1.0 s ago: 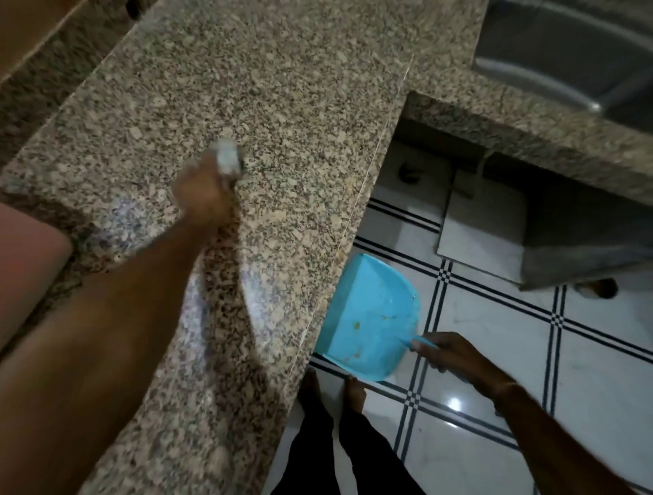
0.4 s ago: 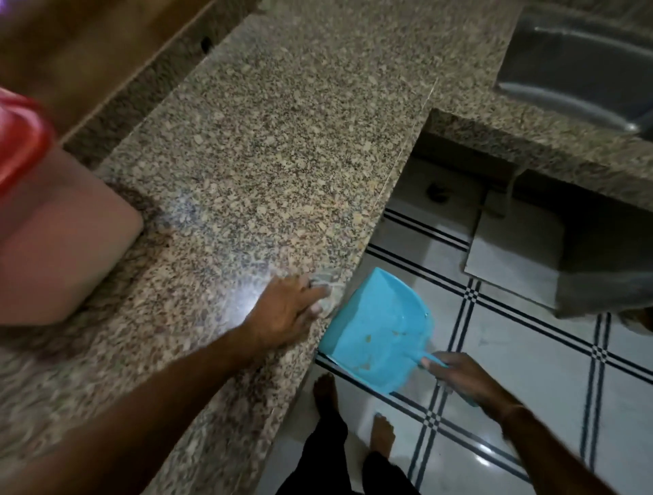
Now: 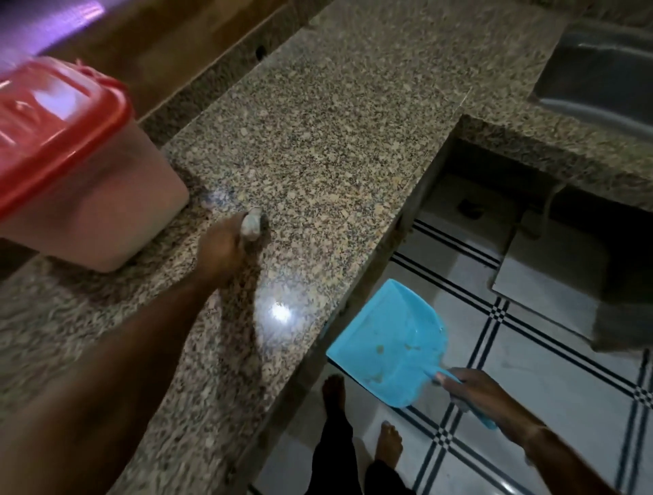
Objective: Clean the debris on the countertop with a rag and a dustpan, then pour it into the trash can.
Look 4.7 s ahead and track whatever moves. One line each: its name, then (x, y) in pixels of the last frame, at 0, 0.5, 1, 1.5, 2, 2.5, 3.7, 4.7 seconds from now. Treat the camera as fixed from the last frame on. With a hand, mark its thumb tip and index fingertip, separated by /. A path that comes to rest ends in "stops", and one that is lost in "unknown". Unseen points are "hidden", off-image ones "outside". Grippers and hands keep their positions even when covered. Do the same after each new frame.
white rag: (252, 225) (230, 288) (244, 308) (261, 323) (226, 388) (300, 292) (346, 307) (332, 289)
blue plastic dustpan: (392, 345) (395, 347) (378, 362) (357, 381) (372, 361) (387, 357) (377, 340) (371, 346)
left hand: (250, 223)/(248, 216) (230, 285)/(230, 274) (242, 313)/(240, 300) (259, 330)/(258, 319) (222, 410)/(207, 398) (297, 300)/(287, 295) (348, 309)/(339, 319) (328, 294)/(318, 297)
right hand: (435, 370)/(444, 386) (443, 377)/(437, 388) (430, 388)/(432, 404) (407, 406)/(409, 423) (421, 375)/(423, 392) (437, 367)/(446, 379) (404, 354)/(411, 367) (410, 359)/(418, 368)

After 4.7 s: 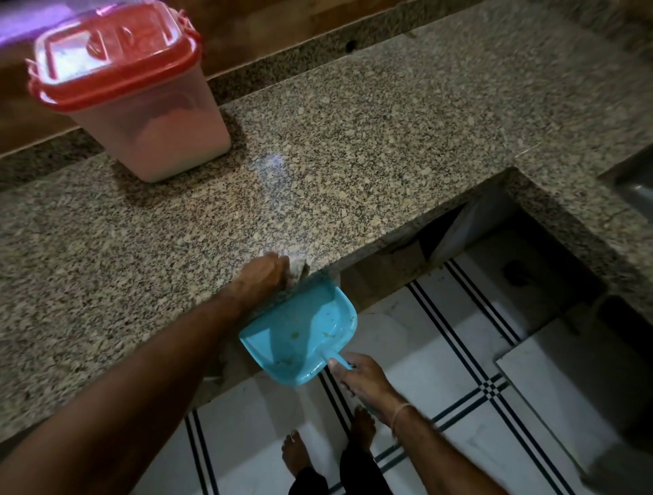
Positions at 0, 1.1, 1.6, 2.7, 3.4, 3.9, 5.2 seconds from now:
white rag: (296, 270) (295, 269) (249, 350) outside outside outside outside
blue plastic dustpan: (302, 333) (306, 336) (281, 370) outside outside outside outside
left hand: (289, 272)/(281, 271) (290, 275)/(280, 277) (252, 358)/(244, 362) outside outside outside outside
right hand: (330, 361)/(332, 372) (333, 364)/(335, 375) (304, 398)/(315, 412) outside outside outside outside

